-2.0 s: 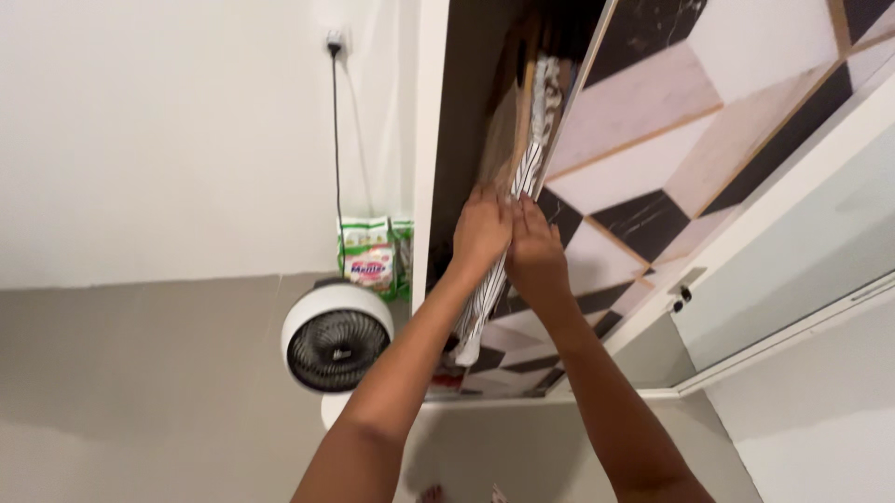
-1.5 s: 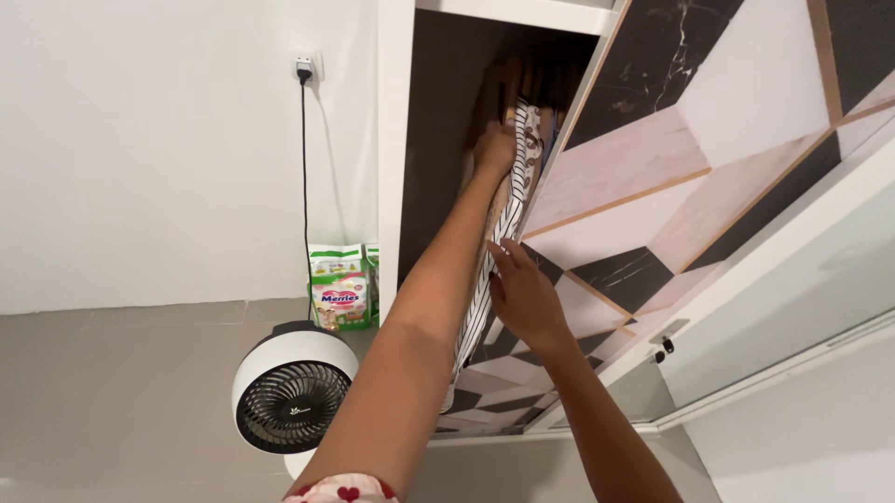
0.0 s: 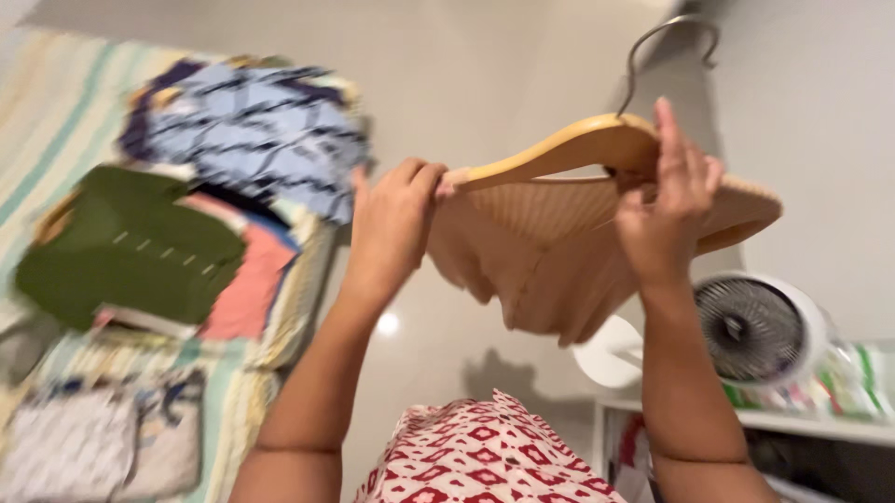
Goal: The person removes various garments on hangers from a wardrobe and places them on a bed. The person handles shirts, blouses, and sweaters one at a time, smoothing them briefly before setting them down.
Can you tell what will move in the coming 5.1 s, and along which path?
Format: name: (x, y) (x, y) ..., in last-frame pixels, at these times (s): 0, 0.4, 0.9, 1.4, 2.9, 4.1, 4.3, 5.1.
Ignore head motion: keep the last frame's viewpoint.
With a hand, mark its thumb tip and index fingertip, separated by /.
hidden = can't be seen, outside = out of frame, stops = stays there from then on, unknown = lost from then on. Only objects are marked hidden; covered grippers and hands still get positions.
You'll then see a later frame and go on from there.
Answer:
beige ribbed cardigan on wooden hanger: (566, 251) (279, 153) (88, 157) (99, 204) (134, 235) (111, 240) stops
left hand: (446, 190)/(446, 171) (222, 134)/(175, 77) outside (135, 227)/(113, 228) (146, 240)/(112, 243) (143, 211)/(100, 199) (157, 198)/(125, 184) (488, 296)/(513, 250)
right hand: (646, 183)/(665, 111) (328, 74)/(310, 12) (63, 35)/outside (174, 169)/(160, 149) (58, 189)/(37, 177) (146, 203)/(118, 173) (153, 190)/(134, 152) (496, 294)/(541, 265)

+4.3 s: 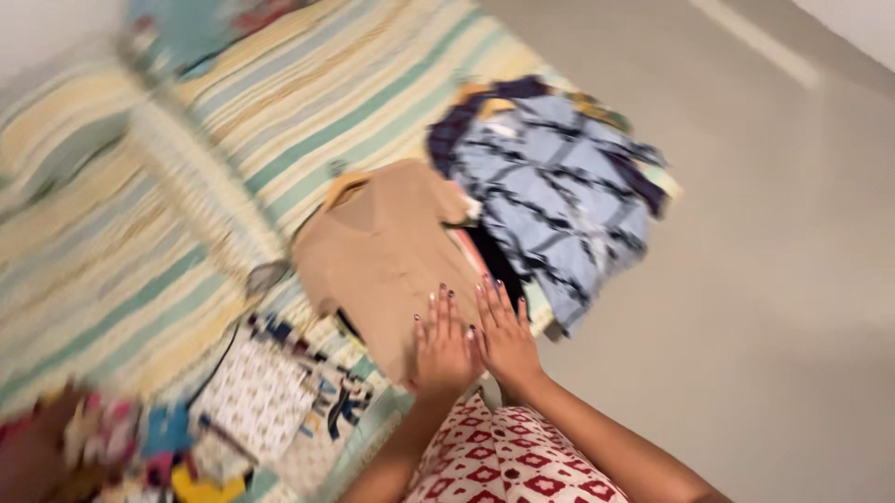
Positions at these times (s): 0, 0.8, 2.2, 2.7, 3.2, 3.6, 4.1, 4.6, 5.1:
white pinstriped shirt on wooden hanger: hidden outside outside outside outside outside outside outside (761, 467)
left hand: (471, 334)/(449, 301) outside unknown
right hand: (475, 330)/(481, 286) outside unknown

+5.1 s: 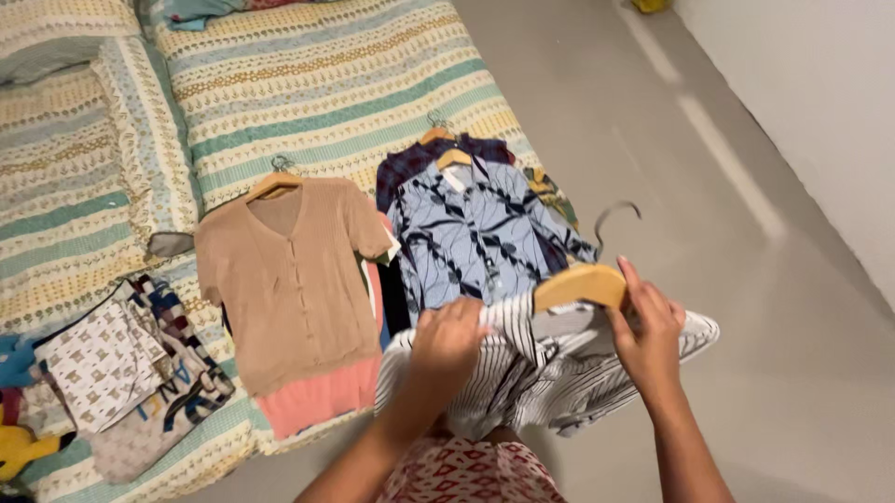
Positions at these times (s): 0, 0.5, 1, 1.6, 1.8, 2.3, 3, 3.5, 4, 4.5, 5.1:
white pinstriped shirt on wooden hanger: (531, 363) (491, 218) (466, 189) (462, 207) (452, 209) (452, 209) (452, 209) hidden hidden hidden hidden
left hand: (488, 331)/(477, 313) (436, 189)/(431, 183) (401, 154)/(399, 140) (409, 184)/(401, 164) (435, 196)/(419, 175) (479, 223)/(450, 201) outside outside outside unknown
right hand: (609, 310)/(624, 261) (497, 162)/(493, 132) (450, 130)/(455, 119) (444, 150)/(440, 140) (451, 184)/(452, 159) (493, 212)/(489, 174) outside outside outside unknown

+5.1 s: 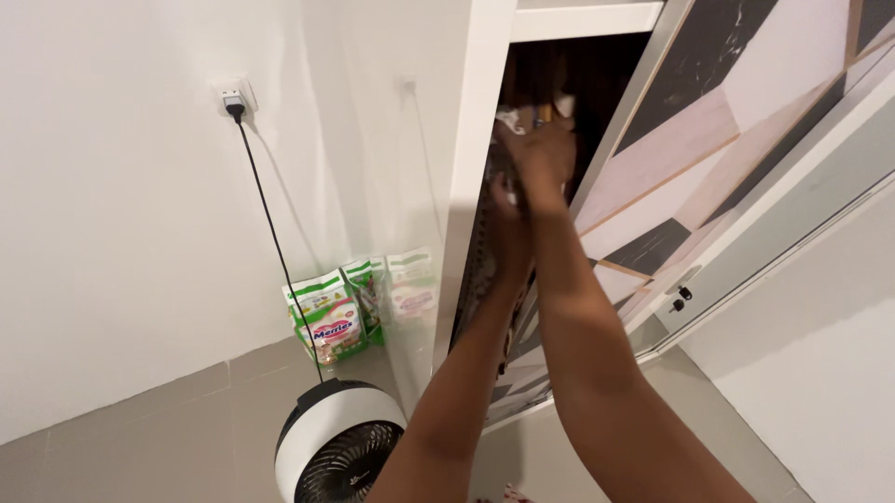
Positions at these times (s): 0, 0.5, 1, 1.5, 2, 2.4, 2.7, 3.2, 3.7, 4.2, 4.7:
geometric patterned sliding wardrobe door: (678, 203) (678, 203) (678, 203) (701, 165) (703, 167) (663, 173) (663, 173) (663, 173) (663, 173) (663, 173) (694, 204)
bunch of hanging paisley, brown and leopard-print blouses: (501, 203) (494, 175) (473, 246) (427, 181) stops
bunch of hanging pink, orange and striped shirts: hidden hidden hidden hidden hidden hidden (524, 90) (489, 190) (483, 178) (486, 205) (499, 158)
left hand: (536, 180)/(502, 161) (521, 171)/(470, 133) (504, 203)/(469, 174) (578, 217)/(564, 174) (608, 136)/(627, 123) (603, 110)/(624, 103) (552, 139)/(561, 115) (496, 145)/(491, 127) (499, 214)/(499, 168) (512, 279)/(507, 241) (554, 143)/(574, 124)
right hand: (496, 130)/(565, 131) (502, 95)/(522, 91) (455, 125)/(455, 92) (591, 165)/(599, 86) (606, 166)/(613, 112) (566, 154)/(550, 140) (541, 172)/(537, 136) (481, 48)/(516, 28) (454, 101)/(476, 102) (474, 178)/(490, 126) (581, 246)/(572, 224)

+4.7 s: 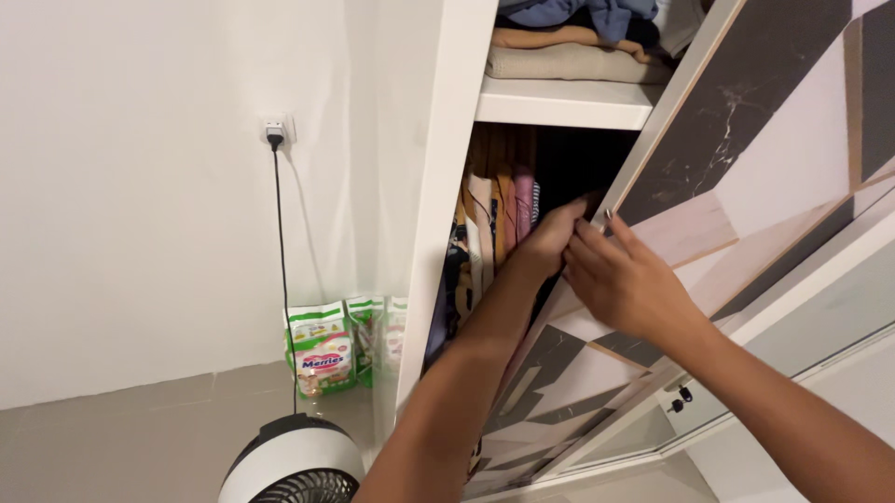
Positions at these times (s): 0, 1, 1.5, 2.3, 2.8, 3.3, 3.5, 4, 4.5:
patterned knit sweater on wooden hanger: hidden hidden hidden (673, 188) (673, 188) (673, 188) (673, 188) (673, 188) (581, 199)
geometric patterned sliding wardrobe door: (685, 258) (665, 172) (679, 176) (696, 212) (730, 190) (775, 186) (767, 178) (757, 161) (757, 161)
bunch of hanging striped shirts and small colorful tops: hidden hidden hidden (614, 191) (614, 191) (614, 191) (614, 191) (614, 191) (517, 221)
left hand: (564, 188)/(585, 177) (652, 126)/(648, 117) (639, 157)/(638, 142) (624, 193)/(630, 173) (667, 255)/(681, 212) (725, 255)/(729, 218) (729, 264)/(727, 225) (607, 274)/(601, 243) (523, 150)/(468, 125)
right hand: (575, 281)/(569, 259) (530, 194)/(536, 169) (551, 182)/(564, 176) (668, 163)/(675, 154) (688, 205)/(700, 170) (742, 195)/(754, 171) (739, 198)/(752, 169) (628, 241)/(620, 210) (575, 135)/(584, 140)

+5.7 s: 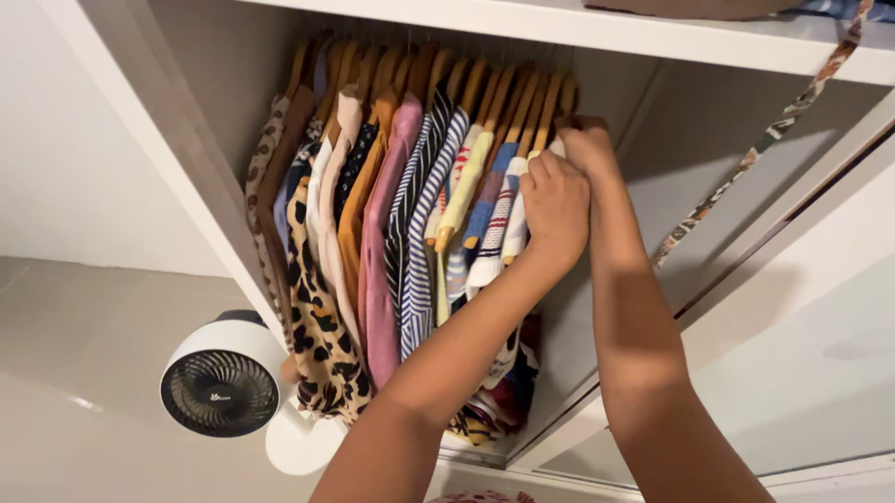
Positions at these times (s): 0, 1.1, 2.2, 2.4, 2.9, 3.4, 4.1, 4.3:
patterned knit sweater on wooden hanger: (548, 210) outside outside outside outside hidden hidden hidden
left hand: (565, 181)/(553, 166) outside unknown
right hand: (558, 118)/(555, 128) (293, 426)/(272, 399) unknown

